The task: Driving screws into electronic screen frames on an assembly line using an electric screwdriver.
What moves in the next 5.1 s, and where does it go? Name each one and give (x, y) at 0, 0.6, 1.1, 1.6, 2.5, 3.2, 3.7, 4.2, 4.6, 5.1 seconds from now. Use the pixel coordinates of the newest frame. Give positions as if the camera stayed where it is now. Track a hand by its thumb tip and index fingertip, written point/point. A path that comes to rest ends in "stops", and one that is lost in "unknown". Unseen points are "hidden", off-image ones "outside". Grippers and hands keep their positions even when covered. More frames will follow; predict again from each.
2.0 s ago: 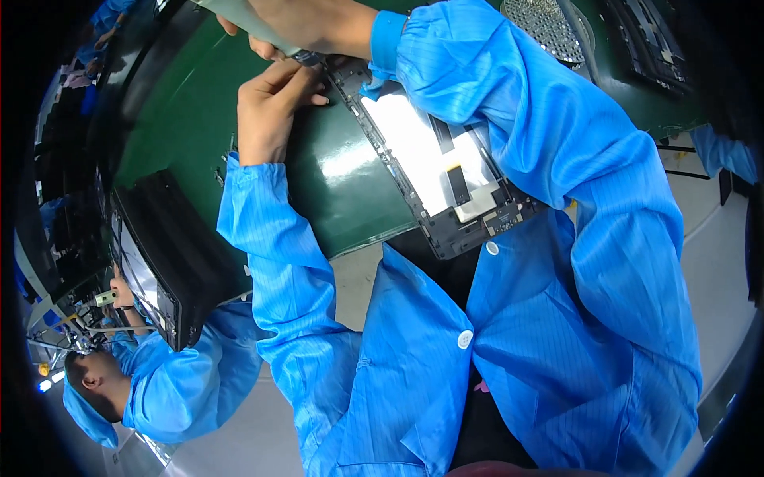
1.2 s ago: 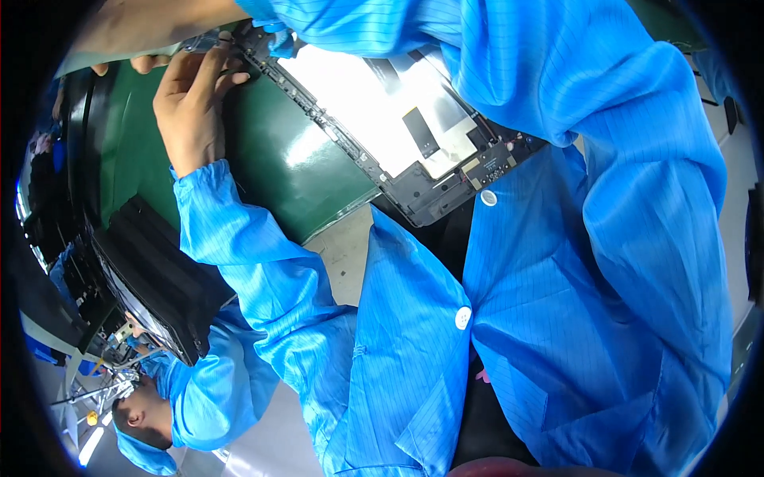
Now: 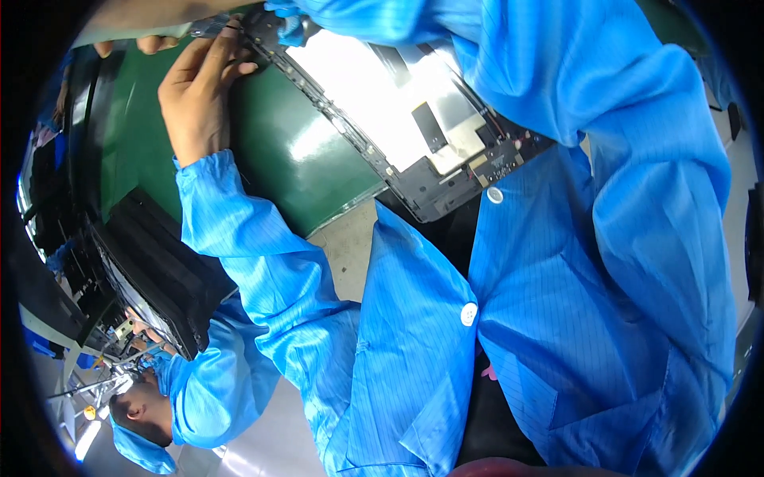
pale green electric screwdriver: (143, 31) (163, 13) (190, 36) (160, 31) (127, 17) (185, 30) (183, 24) (186, 28) (184, 28) (177, 31)
black and silver tablet screen frame: (396, 110) (417, 74) (408, 84) (409, 81) (412, 76) stops
left hand: (223, 37)/(230, 30) (245, 32)/(250, 24) (244, 34)/(251, 25) (243, 37)/(249, 27) (247, 34)/(254, 25) (241, 34)/(248, 25) (242, 31)/(246, 22) unknown

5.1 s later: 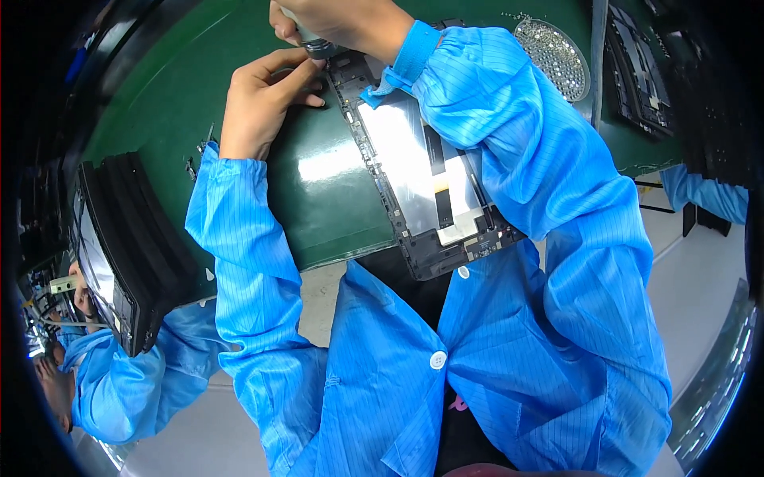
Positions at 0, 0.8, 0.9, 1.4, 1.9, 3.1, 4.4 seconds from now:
pale green electric screwdriver: (308, 35) (319, 38) (331, 36) (338, 32) (341, 34) (363, 51) hidden
black and silver tablet screen frame: (427, 161) (437, 164) (449, 167) (468, 162) (467, 162) (454, 180) (441, 164)
left hand: (316, 62)/(320, 54) (326, 65)/(331, 60) (337, 66)/(342, 59) (355, 63)/(360, 55) (354, 63)/(359, 55) (346, 68)/(347, 61) (351, 70)/(351, 58)
right hand: outside outside outside outside/(275, 2) outside outside outside

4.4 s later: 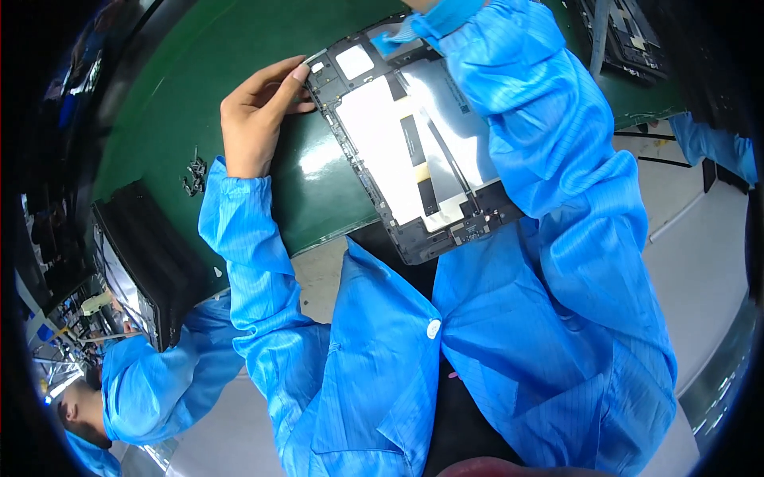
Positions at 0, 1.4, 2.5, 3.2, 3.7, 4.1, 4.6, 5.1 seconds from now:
black and silver tablet screen frame: (412, 138) (409, 141) (401, 141) outside (157, 60) stops
black and silver tablet screen frame: hidden hidden outside outside outside outside (392, 121) (401, 121)
left hand: (298, 73)/(299, 60) (286, 85)/(293, 75) (375, 207)/(372, 195) (168, 32)/(160, 45) outside outside (365, 143)/(311, 118) (187, 184)/(182, 182)

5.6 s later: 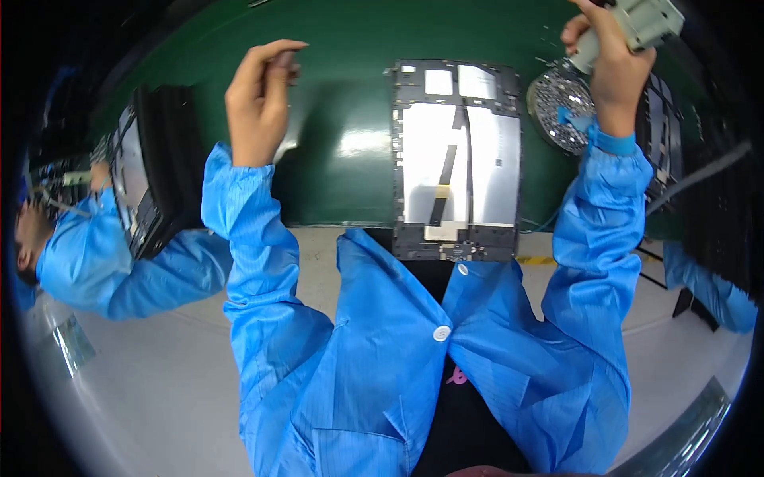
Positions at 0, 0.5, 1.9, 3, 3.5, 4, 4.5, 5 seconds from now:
pale green electric screwdriver: (633, 26) (598, 57) (582, 94) (575, 91) (576, 81) (408, 39) (391, 55) (397, 57)
black and silver tablet screen frame: (457, 159) (455, 161) (449, 164) (447, 163) (446, 163) (459, 168) (467, 166) (473, 167)
small thin black bracket: (296, 50) (402, 58) (384, 61) (383, 60) (385, 61) hidden hidden hidden
left hand: (286, 57)/(294, 46) (386, 59)/(390, 52) (371, 65)/(376, 59) (370, 64)/(374, 59) (368, 64)/(377, 56) (390, 62)/(396, 57) (384, 58)/(391, 52) (390, 55)/(395, 49)
right hand: (588, 2)/outside (599, 8)/outside (588, 40)/(574, 36) (584, 33)/(570, 31) (580, 30)/(570, 22) outside outside outside

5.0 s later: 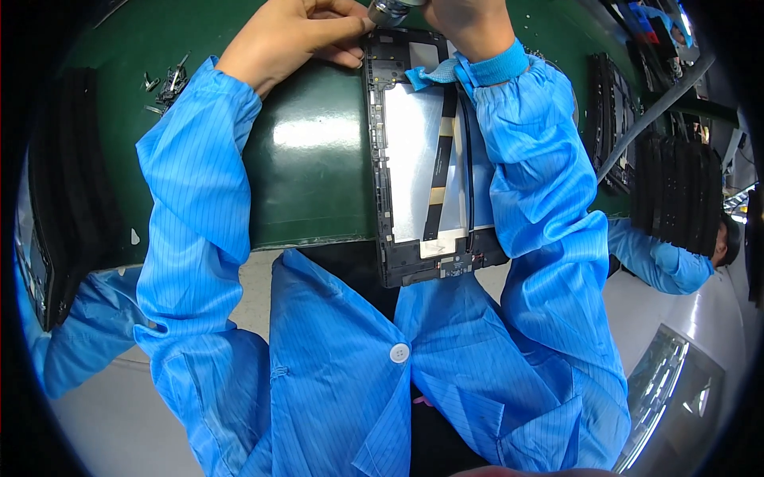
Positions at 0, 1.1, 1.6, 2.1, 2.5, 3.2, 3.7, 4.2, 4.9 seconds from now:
pale green electric screwdriver: (392, 8) (394, 4) outside outside (650, 17) (624, 29) (626, 23) (630, 27) (626, 43)
black and silver tablet screen frame: (438, 156) (429, 159) (415, 164) (431, 159) outside hidden hidden hidden hidden
black and silver tablet screen frame: hidden hidden hidden outside outside outside outside (448, 131) (473, 127)
left hand: (350, 21)/(351, 17) (344, 24)/(345, 23) (345, 27)/(344, 25) (435, 289)/(449, 204) (250, 107)/(321, 19) outside unknown
right hand: outside outside outside outside outside (596, 14)/outside (594, 10)/outside (597, 8)/outside (597, 25)/(590, 0)

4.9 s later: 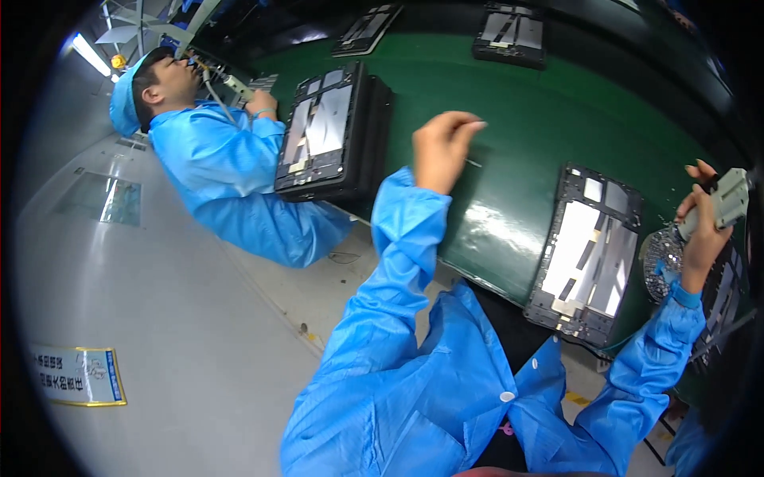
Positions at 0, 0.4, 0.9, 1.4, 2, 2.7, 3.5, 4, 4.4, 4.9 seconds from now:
pale green electric screwdriver: (720, 200) (715, 200) (698, 208) (681, 238) (667, 229) (668, 228) (696, 219) (701, 216) (705, 213) (675, 203)
black and silver tablet screen frame: (587, 256) (587, 256) (587, 256) (582, 254) (582, 256) (578, 254) (578, 256) (578, 256) (580, 267) (588, 282)
small thin black bracket: (483, 124) (562, 152) (561, 156) (552, 151) (554, 149) (554, 148) (562, 154) (563, 154) (570, 168) hidden
left hand: (478, 126)/(473, 125) (555, 149)/(552, 145) (554, 151)/(549, 149) (541, 148)/(541, 144) (544, 147)/(546, 144) (543, 145)/(545, 143) (552, 150)/(556, 149) (553, 151)/(558, 149) (559, 163)/(565, 156) (626, 225)/(631, 215)
right hand: (699, 186)/(699, 161) (689, 177)/(684, 157) (692, 178)/(691, 154) (695, 196)/(688, 188) (680, 181)/(670, 185) (682, 185)/(670, 191) (682, 187)/(678, 184) (682, 184)/(678, 183) (689, 178)/(685, 176) (694, 147)/(678, 146)

